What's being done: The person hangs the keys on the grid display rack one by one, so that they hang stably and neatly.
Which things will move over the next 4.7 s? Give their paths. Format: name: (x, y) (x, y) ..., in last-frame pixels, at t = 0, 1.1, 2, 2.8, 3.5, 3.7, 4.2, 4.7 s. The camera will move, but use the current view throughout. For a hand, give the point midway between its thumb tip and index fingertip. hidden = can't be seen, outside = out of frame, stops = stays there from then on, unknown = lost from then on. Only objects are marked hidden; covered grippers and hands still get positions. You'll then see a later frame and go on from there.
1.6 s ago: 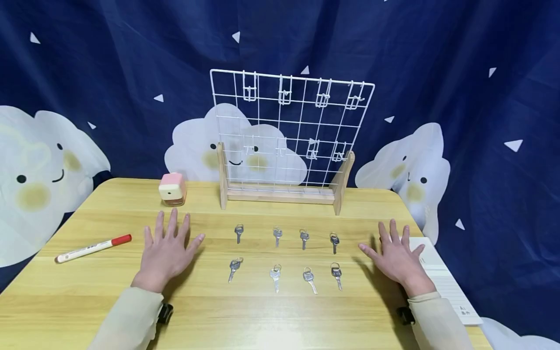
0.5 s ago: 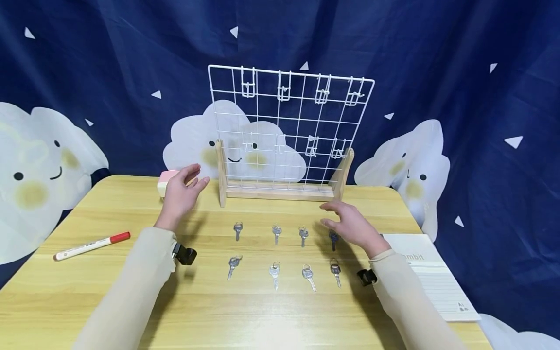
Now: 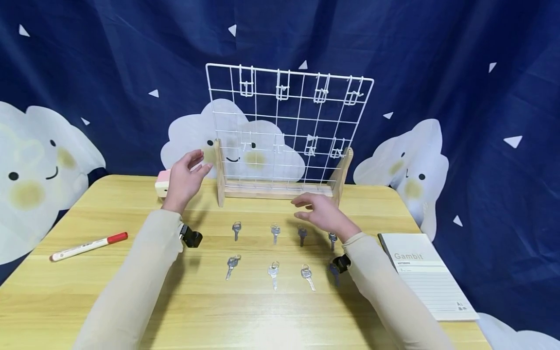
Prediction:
silver key with ring: (236, 230) (236, 230) (236, 230) (237, 231) (240, 215) (241, 206) (245, 192) (245, 168)
left hand: (203, 156) (211, 143) (217, 145) stops
right hand: (291, 209) (247, 212) (233, 224) (236, 223) (237, 207) (238, 201) (241, 183) (244, 161)

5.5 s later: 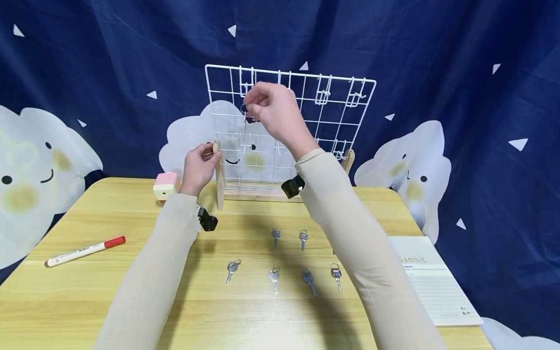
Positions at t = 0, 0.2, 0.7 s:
silver key with ring: (245, 119) (246, 109) (247, 98)
right hand: (246, 105) (246, 95) (248, 82)

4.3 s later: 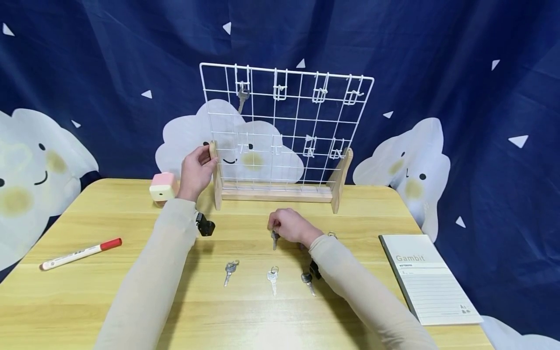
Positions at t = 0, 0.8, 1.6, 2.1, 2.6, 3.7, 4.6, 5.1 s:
silver key with ring: (275, 237) (274, 225) (276, 202) (281, 192) (285, 176) (285, 142) (281, 104) (281, 102)
right hand: (271, 230) (275, 218) (275, 196) (280, 182) (285, 168) (288, 126) (287, 88) (287, 87)

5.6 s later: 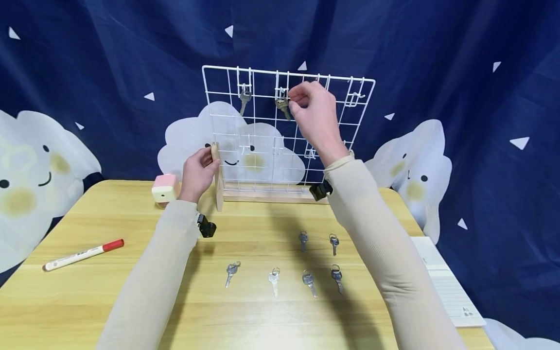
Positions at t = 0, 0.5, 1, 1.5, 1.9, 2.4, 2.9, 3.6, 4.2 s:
silver key with ring: (303, 239) (303, 239) (303, 239) (303, 239) (303, 239) (303, 241) (306, 241) (311, 216) (314, 191)
right hand: (289, 98) (301, 153) (306, 198) (305, 223) (304, 231) (301, 236) (304, 232) (311, 210) (318, 179)

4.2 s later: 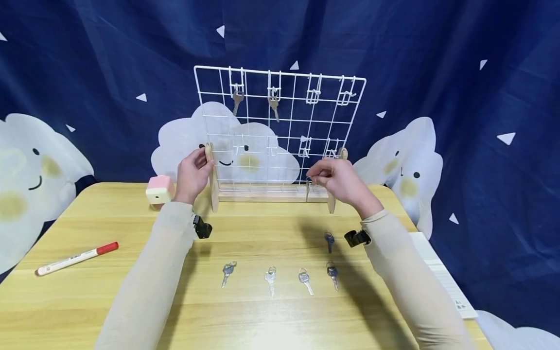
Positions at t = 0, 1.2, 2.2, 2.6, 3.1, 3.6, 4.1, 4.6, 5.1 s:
silver key with ring: (308, 190) (316, 118) (313, 108) stops
right hand: (312, 177) (321, 103) (326, 98) (328, 134) (325, 186) (327, 219) (326, 234) stops

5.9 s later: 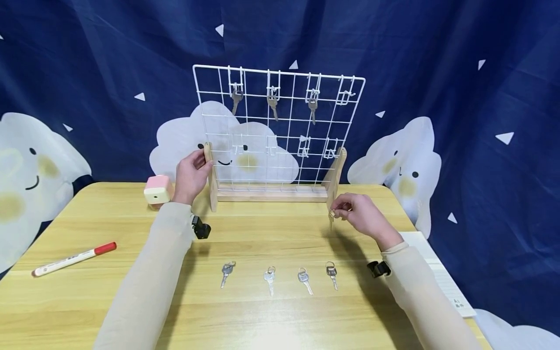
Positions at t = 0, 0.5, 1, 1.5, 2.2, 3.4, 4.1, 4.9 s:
silver key with ring: (332, 220) (332, 201) (334, 176) (339, 145) (352, 110) (343, 106) stops
right hand: (332, 213) (333, 193) (337, 163) (345, 130) (361, 93) (343, 154) (298, 213) (247, 249)

